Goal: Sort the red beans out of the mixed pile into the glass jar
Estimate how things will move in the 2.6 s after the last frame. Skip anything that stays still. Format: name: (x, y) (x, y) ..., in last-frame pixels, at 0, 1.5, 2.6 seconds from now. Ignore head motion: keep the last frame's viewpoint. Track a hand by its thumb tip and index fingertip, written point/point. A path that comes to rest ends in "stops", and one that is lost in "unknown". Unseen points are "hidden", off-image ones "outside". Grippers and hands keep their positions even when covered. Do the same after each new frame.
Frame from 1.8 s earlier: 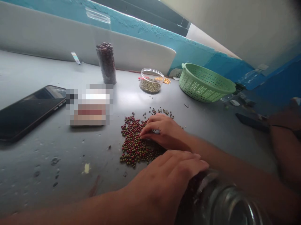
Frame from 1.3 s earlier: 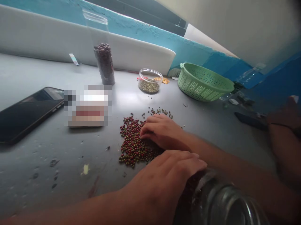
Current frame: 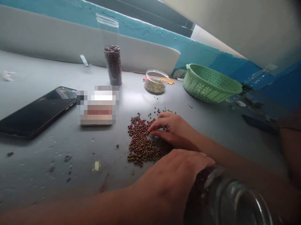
wide-mouth glass jar of red beans: (221, 198) (225, 201) (216, 193)
left hand: outside/(220, 167) outside/(221, 169) outside/(211, 165)
right hand: (150, 134)/(148, 134) (152, 127)/(153, 129) (150, 129)/(149, 130)

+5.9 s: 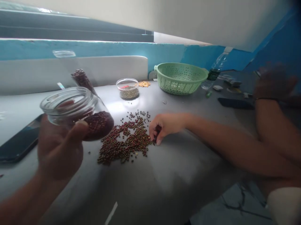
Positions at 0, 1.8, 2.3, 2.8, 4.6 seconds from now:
wide-mouth glass jar of red beans: (79, 116) hidden hidden (116, 129) (118, 134)
right hand: (157, 147)/(152, 141) (152, 145)/(152, 143) (151, 146)/(152, 144) (152, 145)/(152, 144) (145, 130)/(147, 131)

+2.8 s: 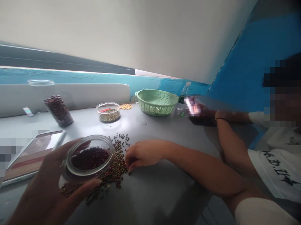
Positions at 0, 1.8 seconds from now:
wide-mouth glass jar of red beans: (88, 159) (89, 165)
right hand: (129, 173)/(130, 171) (122, 156)/(125, 157)

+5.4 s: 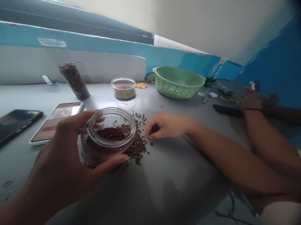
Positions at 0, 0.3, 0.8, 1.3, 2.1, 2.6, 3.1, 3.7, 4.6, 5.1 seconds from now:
wide-mouth glass jar of red beans: (107, 138) (108, 138) (114, 140) (110, 137) (111, 138) (110, 137) (114, 139) (117, 140) (117, 138) (100, 125)
left hand: (121, 151)/(97, 111) (121, 153)/(97, 111) (126, 152)/(108, 114) (123, 148)/(104, 112) (121, 148)/(103, 107) (121, 147)/(106, 109) (125, 149)/(108, 116) (127, 149)/(113, 117) (126, 146)/(113, 114) (115, 136)/(90, 102)
right hand: (150, 139)/(147, 140) (150, 140)/(148, 139) (145, 123)/(143, 125) (147, 131)/(147, 129) (148, 143)/(147, 142) (153, 145)/(152, 144) (156, 142)/(155, 146) (144, 131)/(143, 125) (151, 105)/(140, 103) (133, 146)/(133, 137)

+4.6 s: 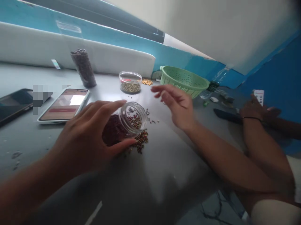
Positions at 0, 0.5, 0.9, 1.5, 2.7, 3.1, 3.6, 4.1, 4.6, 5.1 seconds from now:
wide-mouth glass jar of red beans: (124, 124) (109, 111) (111, 112) (111, 113) (113, 115) (123, 125) (109, 110) (112, 110) (119, 119) (101, 101)
left hand: (130, 134)/(123, 102) (122, 123)/(103, 88) (121, 124)/(103, 90) (120, 123)/(106, 88) (121, 124)/(108, 93) (130, 139)/(126, 105) (120, 122)/(102, 90) (122, 122)/(109, 88) (128, 135)/(118, 100) (116, 120)/(99, 95)
right hand: (160, 98)/(148, 95) (138, 134)/(137, 127) (141, 154)/(139, 151) (145, 153)/(141, 147) (138, 152)/(141, 150) (139, 119)/(135, 119) (141, 146)/(140, 146) (138, 145)/(139, 144) (144, 118)/(143, 119) (136, 150)/(134, 147)

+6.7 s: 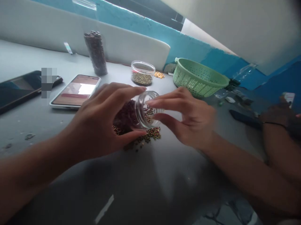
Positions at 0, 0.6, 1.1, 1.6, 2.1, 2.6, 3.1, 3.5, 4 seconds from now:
wide-mouth glass jar of red beans: (135, 112) (121, 87) (133, 106) (138, 120) (105, 82) (115, 90) (122, 95) (142, 121) (124, 105)
left hand: (144, 127)/(143, 89) (137, 112)/(115, 61) (134, 124)/(127, 76) (140, 134)/(144, 95) (128, 96)/(102, 59) (139, 108)/(115, 71) (139, 117)/(119, 70) (143, 139)/(152, 96) (137, 120)/(122, 78)
right hand: (157, 113)/(152, 108) (139, 143)/(139, 141) (154, 115)/(158, 113) (170, 121)/(159, 116) (150, 136)/(146, 133) (147, 137)/(148, 137) (147, 128)/(150, 128) (159, 117)/(155, 117) (164, 135)/(162, 133)

